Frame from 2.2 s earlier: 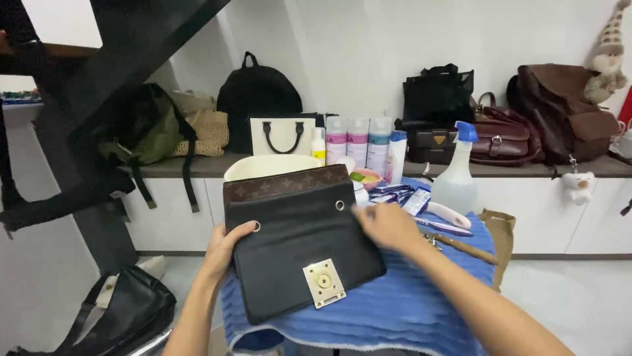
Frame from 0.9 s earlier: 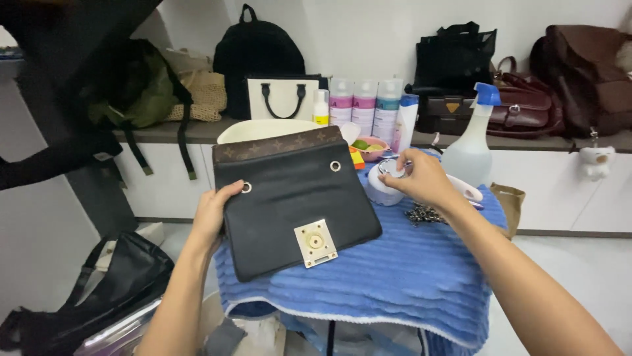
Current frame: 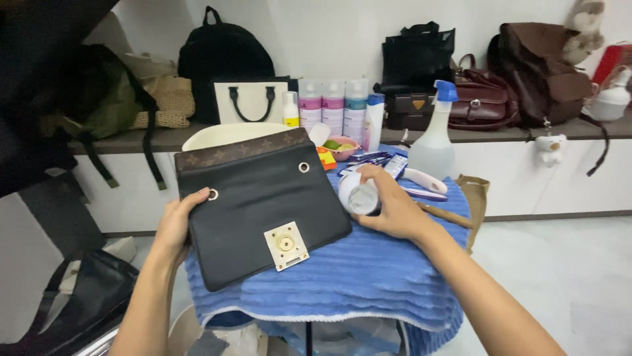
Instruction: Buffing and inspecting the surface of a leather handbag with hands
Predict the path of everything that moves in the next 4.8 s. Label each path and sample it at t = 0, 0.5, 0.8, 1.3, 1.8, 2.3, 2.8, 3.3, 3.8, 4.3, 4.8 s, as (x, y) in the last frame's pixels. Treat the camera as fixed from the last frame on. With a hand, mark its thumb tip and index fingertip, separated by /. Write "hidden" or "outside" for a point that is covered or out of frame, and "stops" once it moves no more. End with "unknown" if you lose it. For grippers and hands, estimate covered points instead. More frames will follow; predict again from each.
black leather handbag with brown monogram trim and gold clasp: (261, 206) (261, 207) (262, 209) (261, 208) (264, 207) (273, 210) (279, 212) stops
left hand: (213, 188)/(214, 201) (216, 187)/(217, 199) (215, 189)/(216, 200) (215, 189)/(216, 199) (212, 188)/(212, 198) (224, 199)/(224, 212) (206, 204)/(219, 223) (204, 209)/(218, 219) (201, 211)/(212, 230) (197, 210)/(217, 223) (191, 206)/(223, 217)
right hand: (356, 216)/(364, 183) (367, 216)/(379, 190) (363, 223)/(366, 201) (366, 217)/(372, 205) (364, 219)/(367, 204) (337, 203)/(331, 178) (220, 233)/(212, 204) (224, 238)/(250, 244) (221, 275)/(215, 217) (218, 265)/(230, 205) (200, 280)/(195, 221)

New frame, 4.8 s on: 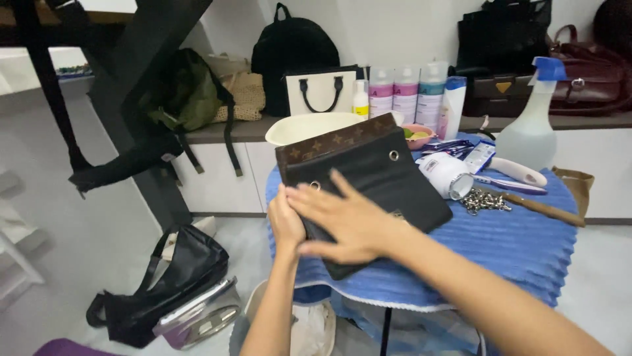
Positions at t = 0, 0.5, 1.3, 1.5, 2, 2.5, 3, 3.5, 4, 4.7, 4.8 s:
left hand: (278, 188)/(304, 199) (274, 184)/(301, 202) (269, 190)/(302, 209) (274, 186)/(300, 209) (274, 186)/(296, 212) (294, 155)/(308, 183) (285, 168)/(299, 191) (295, 170)/(301, 194) (301, 175)/(302, 197) stops
right hand: (296, 254)/(288, 200) (292, 240)/(290, 179) (293, 267)/(276, 209) (301, 227)/(293, 179) (306, 269)/(293, 210) (316, 224)/(316, 177) (305, 255)/(291, 205) (313, 213)/(317, 176) (394, 199)/(391, 187) (477, 201)/(459, 188) (479, 202)/(459, 192)

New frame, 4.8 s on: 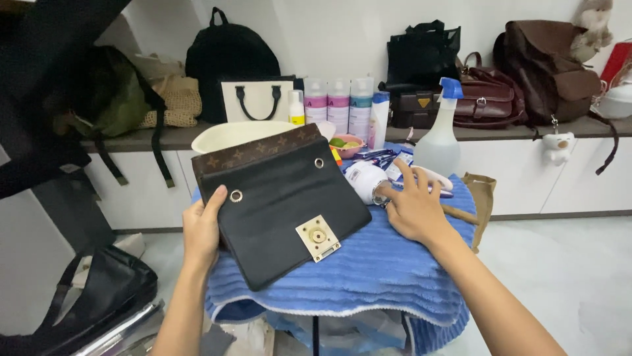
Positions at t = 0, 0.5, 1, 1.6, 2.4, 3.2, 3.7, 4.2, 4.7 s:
right hand: (396, 204)/(380, 196) (401, 202)/(382, 187) (310, 216)/(306, 174) (269, 245)/(287, 193) (277, 201)/(286, 164) (222, 232)/(250, 183) (249, 216)/(276, 184) (282, 163)/(323, 161) (240, 196)/(283, 179)

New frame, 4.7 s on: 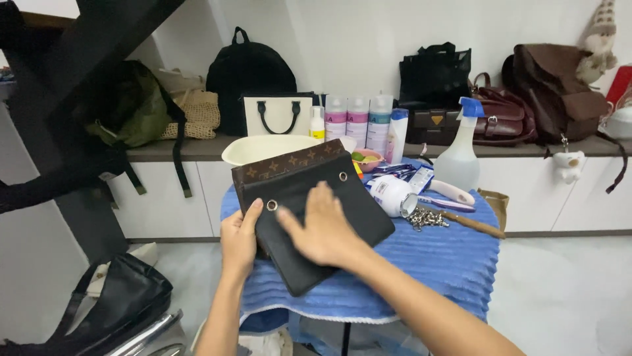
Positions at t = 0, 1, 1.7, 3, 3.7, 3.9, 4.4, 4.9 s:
left hand: (258, 204)/(261, 225) (237, 200)/(260, 215) (247, 207)/(261, 226) (258, 212)/(258, 235) stops
right hand: (278, 207)/(314, 191) (251, 264)/(283, 203) (261, 294)/(244, 242) (415, 223)/(407, 205) (424, 218)/(411, 201) (389, 227)/(377, 192) (381, 242)/(380, 217) (362, 248)/(375, 216)

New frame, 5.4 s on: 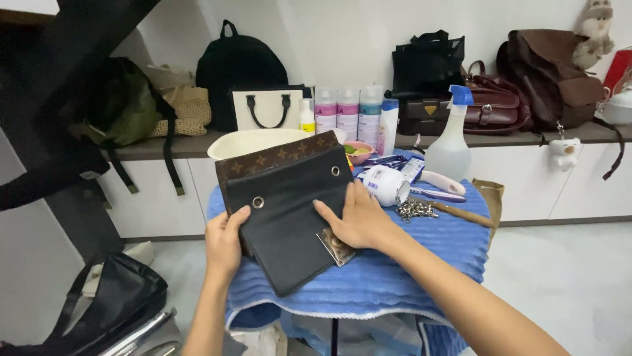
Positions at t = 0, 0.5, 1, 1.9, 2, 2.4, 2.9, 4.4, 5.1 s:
right hand: (314, 200)/(350, 185) (291, 180)/(329, 165) (293, 173)/(326, 162) (307, 195)/(343, 183) (299, 214)/(329, 203) (315, 202)/(345, 194) (322, 234)/(343, 219) (307, 282)/(321, 230) (267, 291)/(279, 235)

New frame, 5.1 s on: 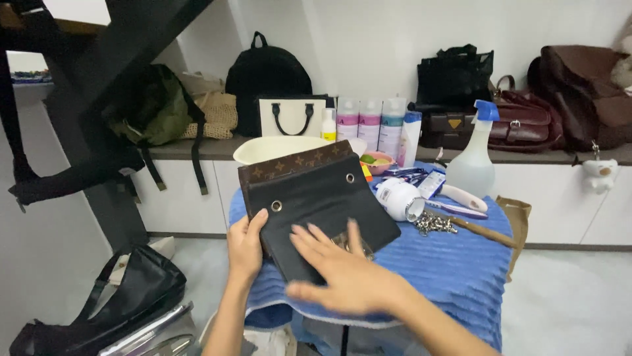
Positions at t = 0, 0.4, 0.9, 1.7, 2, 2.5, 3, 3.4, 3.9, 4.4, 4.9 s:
right hand: (282, 291)/(296, 239) (286, 260)/(289, 220) (313, 273)/(347, 230) (341, 247)/(362, 232) (344, 248)/(350, 230) (349, 251)/(378, 235) (315, 233)/(334, 222) (316, 215)/(336, 195) (318, 182)/(357, 175) (300, 163)/(330, 157) (308, 161)/(329, 155)

